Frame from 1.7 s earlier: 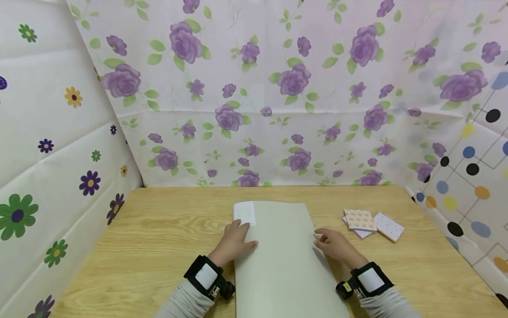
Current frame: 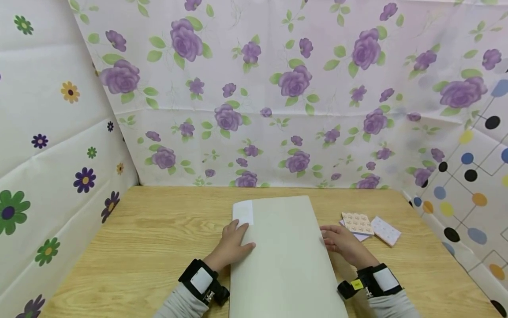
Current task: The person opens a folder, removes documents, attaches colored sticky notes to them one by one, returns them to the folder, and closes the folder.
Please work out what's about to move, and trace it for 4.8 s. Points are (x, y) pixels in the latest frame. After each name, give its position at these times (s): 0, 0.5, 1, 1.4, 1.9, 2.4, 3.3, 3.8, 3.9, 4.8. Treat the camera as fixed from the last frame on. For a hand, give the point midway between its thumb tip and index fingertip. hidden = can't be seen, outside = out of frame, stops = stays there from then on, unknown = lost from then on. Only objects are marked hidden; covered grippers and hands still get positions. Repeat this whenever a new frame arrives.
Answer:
cream folder: (280, 258) (283, 256) (284, 255) (281, 255) (278, 255) (270, 256) (262, 257) (254, 258) (250, 259) (224, 251)
left hand: (248, 232) (253, 230) (270, 224) (286, 212) (291, 200) (285, 199) (275, 193) (262, 189) (256, 188) (190, 189)
right hand: (317, 228) (317, 218) (311, 206) (301, 202) (292, 198) (285, 198) (280, 246) (281, 255) stops

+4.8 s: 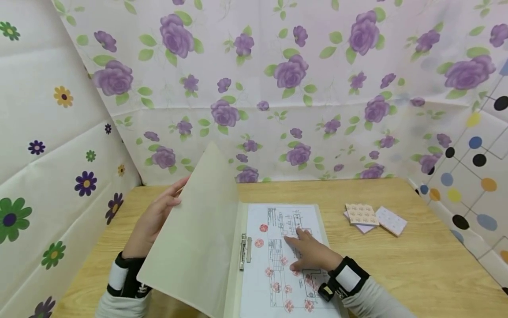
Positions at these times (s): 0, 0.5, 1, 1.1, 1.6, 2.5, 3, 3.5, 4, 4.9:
cream folder: (222, 249) (229, 247) (236, 248) (237, 247) (240, 250) (241, 252) (244, 253) (245, 253) (248, 253) (252, 257)
left hand: (186, 188) (174, 196) (163, 208) (160, 211) (162, 222) (157, 245) (170, 255) (185, 253) (207, 243) (243, 229)
right hand: (284, 250) (293, 249) (299, 246) stops

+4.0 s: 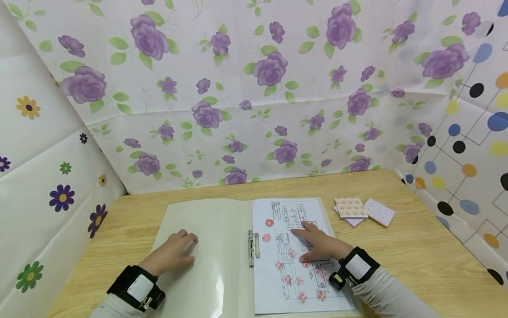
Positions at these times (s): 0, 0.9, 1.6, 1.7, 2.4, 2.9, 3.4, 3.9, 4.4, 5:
left hand: (196, 249) (232, 232) (245, 237) (245, 237) (250, 246) stops

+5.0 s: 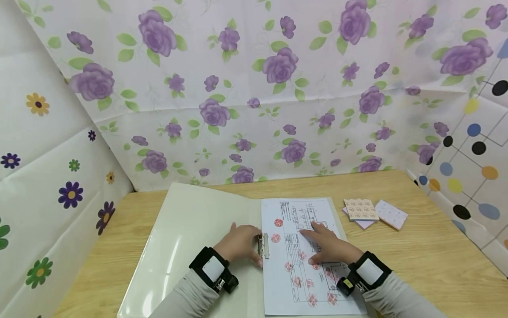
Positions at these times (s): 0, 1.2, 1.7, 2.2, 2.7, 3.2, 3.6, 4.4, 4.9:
left hand: (259, 246) (261, 236) (260, 233) (260, 222) (260, 217) (259, 215) (259, 219) stops

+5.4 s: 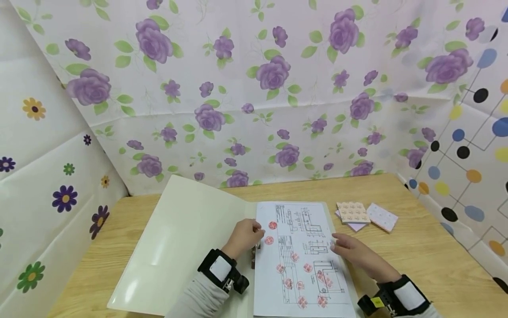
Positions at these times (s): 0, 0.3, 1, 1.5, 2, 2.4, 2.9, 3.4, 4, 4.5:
cream folder: (240, 256) (236, 256) (205, 244) (174, 238) (157, 234) (152, 233) (145, 228) (162, 233) stops
white documents with drawings and red stamps: (298, 256) (294, 256) (273, 251) (248, 242) (233, 239) (224, 236) (216, 234) (218, 233) (223, 234) (227, 234)
left hand: (260, 228) (256, 229) (235, 229) (212, 223) (200, 222) (191, 219) (185, 217) (194, 222) (205, 232) (206, 228)
right hand: (327, 237) (323, 237) (304, 232) (282, 226) (268, 221) (258, 218) (252, 217) (253, 218) (255, 220) (261, 223)

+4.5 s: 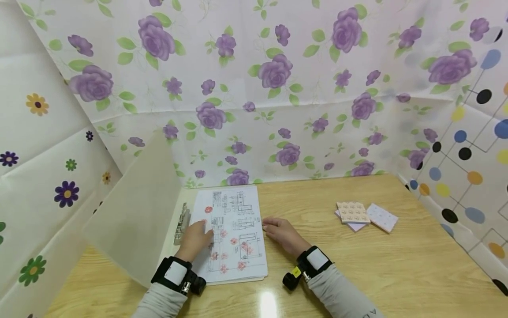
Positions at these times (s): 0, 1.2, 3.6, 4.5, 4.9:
white documents with drawings and red stamps: (227, 232) (265, 241) (266, 247) stops
left hand: (206, 225) (236, 236) (213, 250) (234, 259) (238, 262)
right hand: (261, 222) (301, 235) (299, 258) (345, 213) (347, 217)

